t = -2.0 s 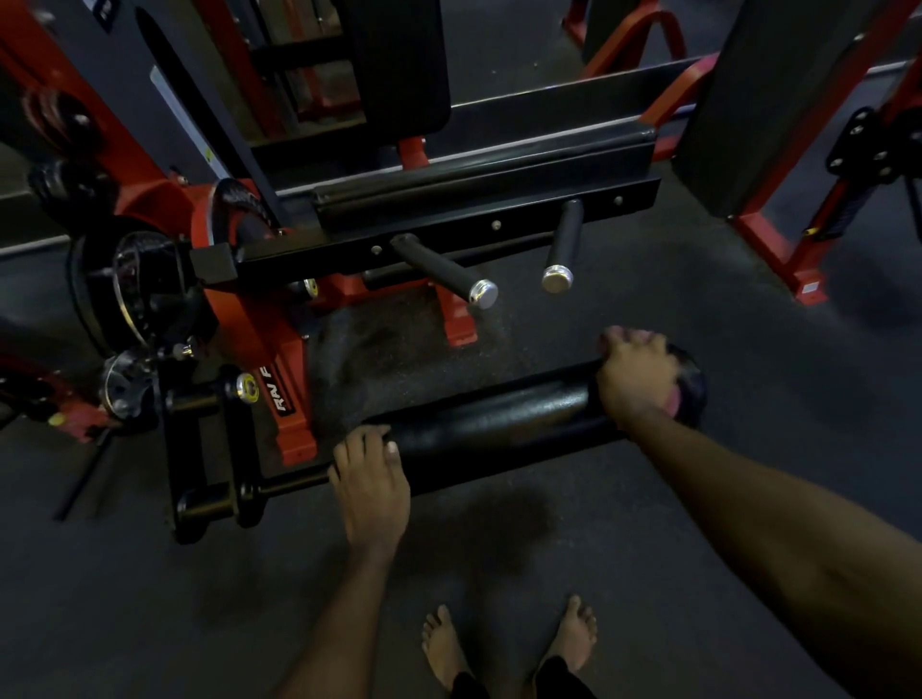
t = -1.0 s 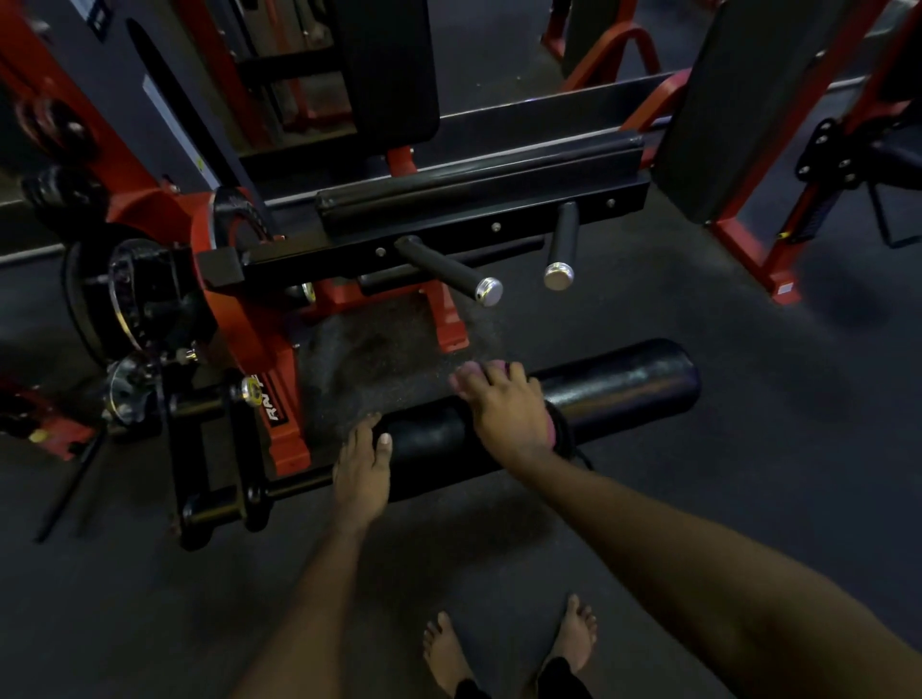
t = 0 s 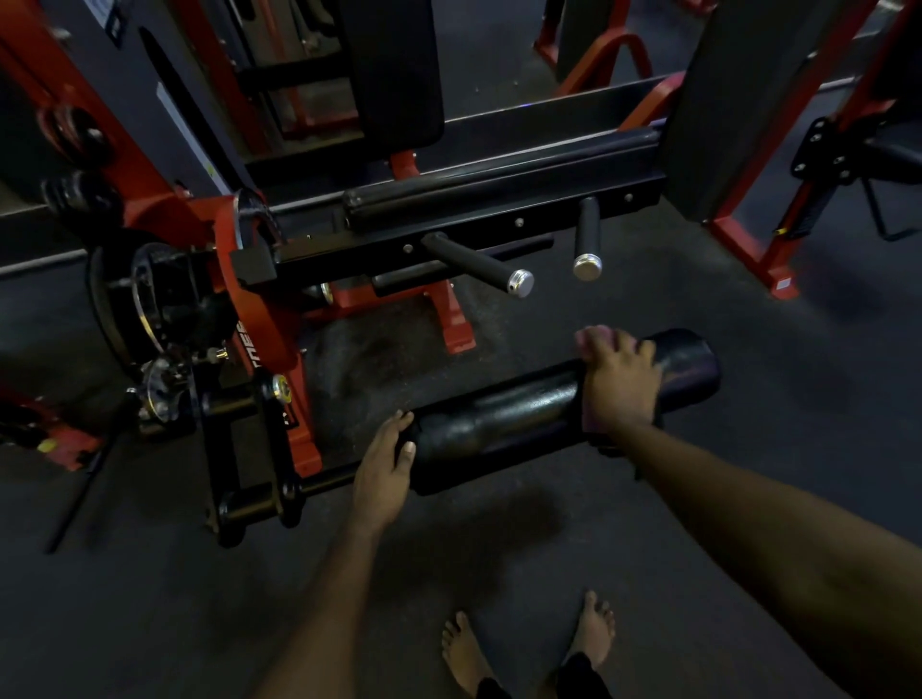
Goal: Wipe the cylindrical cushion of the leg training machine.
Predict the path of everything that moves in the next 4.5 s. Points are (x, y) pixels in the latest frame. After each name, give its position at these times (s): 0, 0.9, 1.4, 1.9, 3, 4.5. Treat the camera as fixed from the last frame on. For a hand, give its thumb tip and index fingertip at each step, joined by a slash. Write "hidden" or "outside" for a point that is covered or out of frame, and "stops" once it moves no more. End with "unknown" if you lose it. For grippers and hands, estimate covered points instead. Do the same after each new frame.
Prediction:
pink cleaning mitt with black cuff: (611, 382) (449, 416) (449, 418) (544, 390) (440, 417) (570, 387)
left hand: (409, 443)/(409, 416) (401, 451)/(394, 418) (406, 451)/(397, 420) (405, 455)/(396, 418) (409, 473)/(395, 430) (410, 440)/(402, 412)
right hand: (596, 367)/(591, 341) (409, 394)/(428, 386) (409, 400)/(429, 393) (518, 384)/(526, 369) (409, 423)/(407, 392) (554, 388)/(546, 358)

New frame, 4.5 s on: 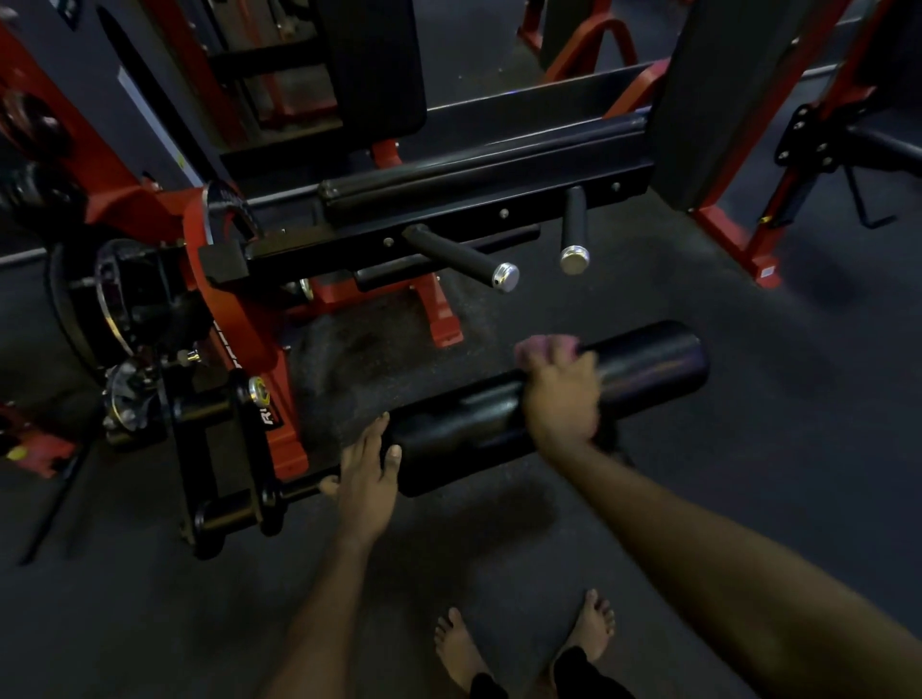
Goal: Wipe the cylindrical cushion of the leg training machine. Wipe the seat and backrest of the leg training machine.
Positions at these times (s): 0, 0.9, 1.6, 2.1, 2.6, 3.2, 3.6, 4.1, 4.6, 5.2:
pink cleaning mitt with black cuff: (559, 383) (661, 358) (596, 366) (442, 433) (506, 395) (600, 370) (717, 305) (772, 168) (648, 88) (631, 122)
left hand: (395, 442)/(386, 413) (383, 430)/(382, 412) (410, 507)/(397, 461) (377, 457)/(369, 430) (397, 451)/(378, 407) (408, 418)/(407, 401) (558, 270)/(568, 259) (627, 152)/(632, 150) (563, 152)/(563, 156) (577, 182)/(558, 216)
right hand: (542, 385)/(533, 353) (644, 359)/(631, 327) (567, 343)/(564, 339) (423, 466)/(416, 411) (486, 392)/(477, 370) (597, 345)/(587, 313) (714, 267)/(709, 234) (764, 124)/(755, 85) (633, 71)/(610, 52) (634, 123)/(600, 105)

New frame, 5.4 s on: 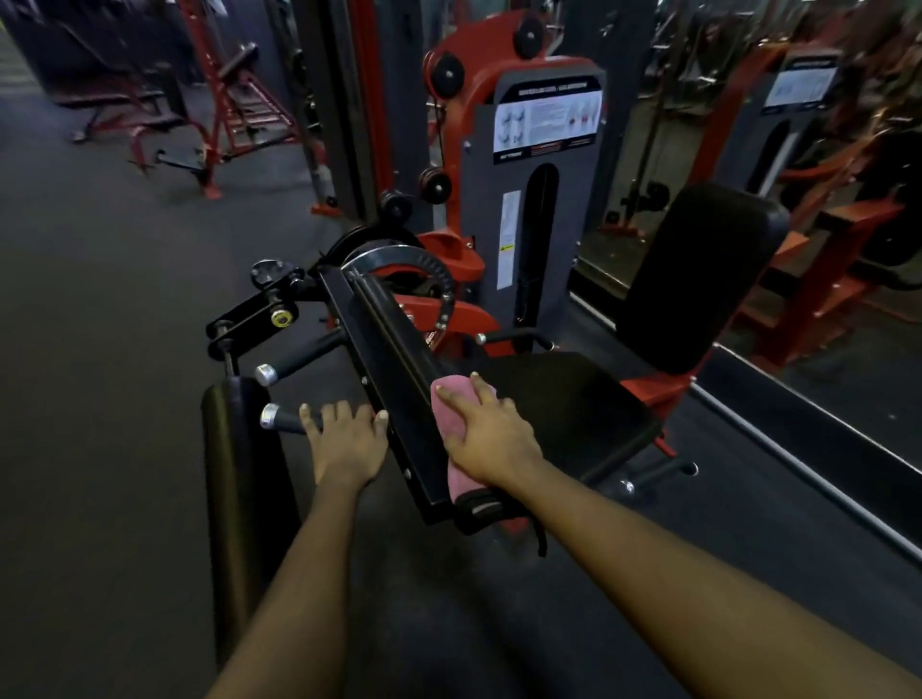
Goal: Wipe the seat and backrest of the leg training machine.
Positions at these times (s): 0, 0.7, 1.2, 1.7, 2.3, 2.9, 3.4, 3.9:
pink cleaning mitt with black cuff: (464, 441) (468, 418) (462, 413) (450, 394) (418, 351) (405, 331) (405, 330) (380, 286)
left hand: (379, 413)/(367, 420) (372, 415)/(363, 421) (372, 414)/(360, 429) (373, 411)/(367, 423) (365, 410)/(366, 423) (352, 373)/(349, 388) (352, 377)/(351, 399) (352, 373)/(350, 398)
right hand: (449, 433)/(440, 382) (452, 429)/(423, 393) (444, 421)/(416, 396) (429, 420)/(406, 370) (401, 363)/(380, 336) (387, 334)/(369, 312) (388, 337)/(371, 311) (365, 295)/(351, 277)

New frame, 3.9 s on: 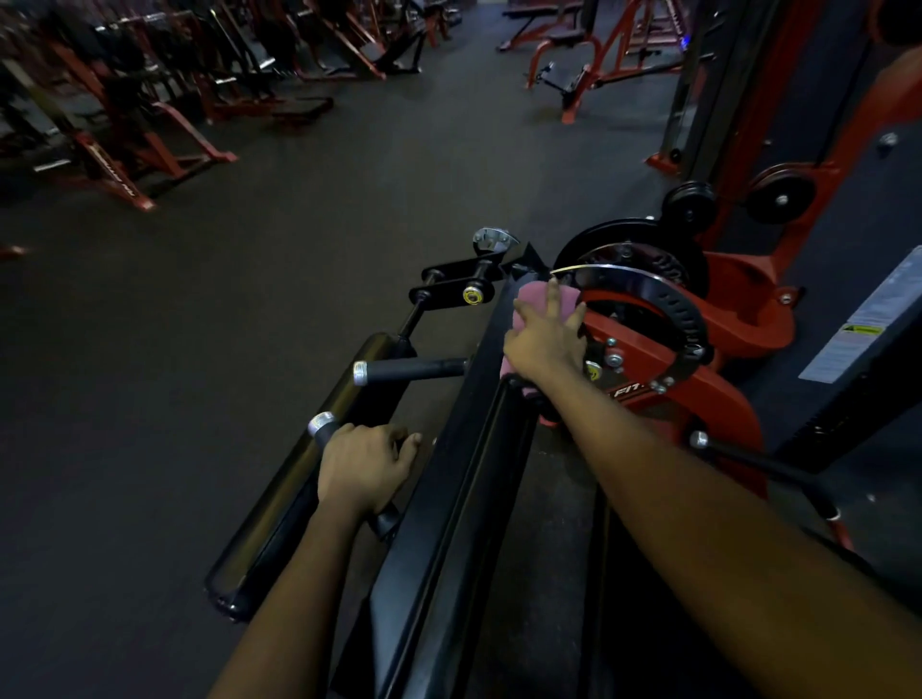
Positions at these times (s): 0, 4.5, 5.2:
pink cleaning mitt with black cuff: (540, 331) outside outside
left hand: (415, 431)/(400, 455) (408, 552)/(405, 501) (396, 530)/(401, 495)
right hand: (510, 337)/(515, 304) outside outside

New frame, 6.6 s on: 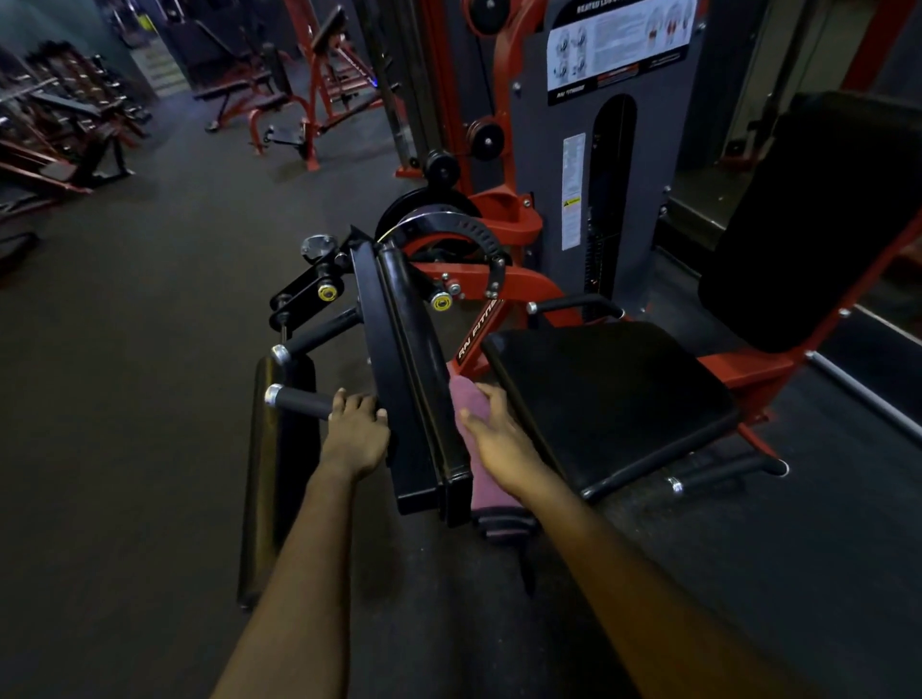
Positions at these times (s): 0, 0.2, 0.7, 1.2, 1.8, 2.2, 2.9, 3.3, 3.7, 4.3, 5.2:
pink cleaning mitt with black cuff: (484, 454) (488, 464) (488, 473) (489, 484) (469, 407) (428, 353) (469, 408) (458, 381) (451, 390) (432, 316) (429, 298)
left hand: (374, 410)/(374, 407) (376, 406)/(373, 413) (376, 405)/(374, 405) (381, 375)/(374, 387) (374, 372)/(375, 400) (371, 374)/(378, 405) (377, 374)/(376, 397) (379, 369)/(374, 395) (374, 367)/(380, 413) (374, 355)/(378, 411) (368, 355)/(370, 408)
right hand: (463, 409)/(471, 383) (473, 411)/(472, 395) (482, 423)/(475, 420) (474, 428)/(463, 435) (467, 366)/(466, 359) (404, 344)/(412, 305) (454, 380)/(460, 358) (446, 347)/(446, 346) (442, 354)/(440, 353) (418, 286)/(421, 267) (422, 275)/(421, 258)

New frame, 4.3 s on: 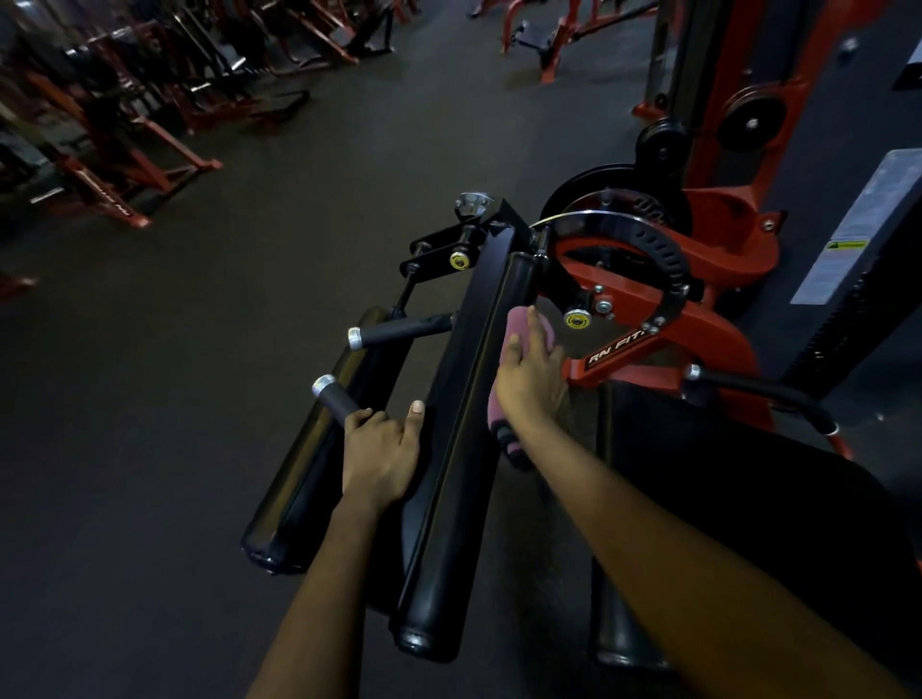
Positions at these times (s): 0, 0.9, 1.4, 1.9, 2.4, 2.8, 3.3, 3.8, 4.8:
pink cleaning mitt with black cuff: (519, 375) (534, 342) (542, 313) (524, 402) (525, 278) (527, 379) (521, 510) (635, 654) (628, 625)
left hand: (419, 405)/(409, 455) (421, 394)/(404, 446) (421, 394)/(404, 449) (423, 392)/(404, 438) (420, 393)/(404, 442) (419, 392)/(404, 438) (402, 417)/(419, 446) (425, 690)/(461, 680) (609, 688)/(596, 657)
right hand: (517, 333)/(536, 306) (538, 312)/(550, 287) (544, 280)/(539, 285) (539, 363)/(539, 360) (504, 257)/(519, 235) (539, 343)/(535, 343) (526, 457)/(521, 444) (621, 610)/(610, 559) (618, 641)/(587, 595)

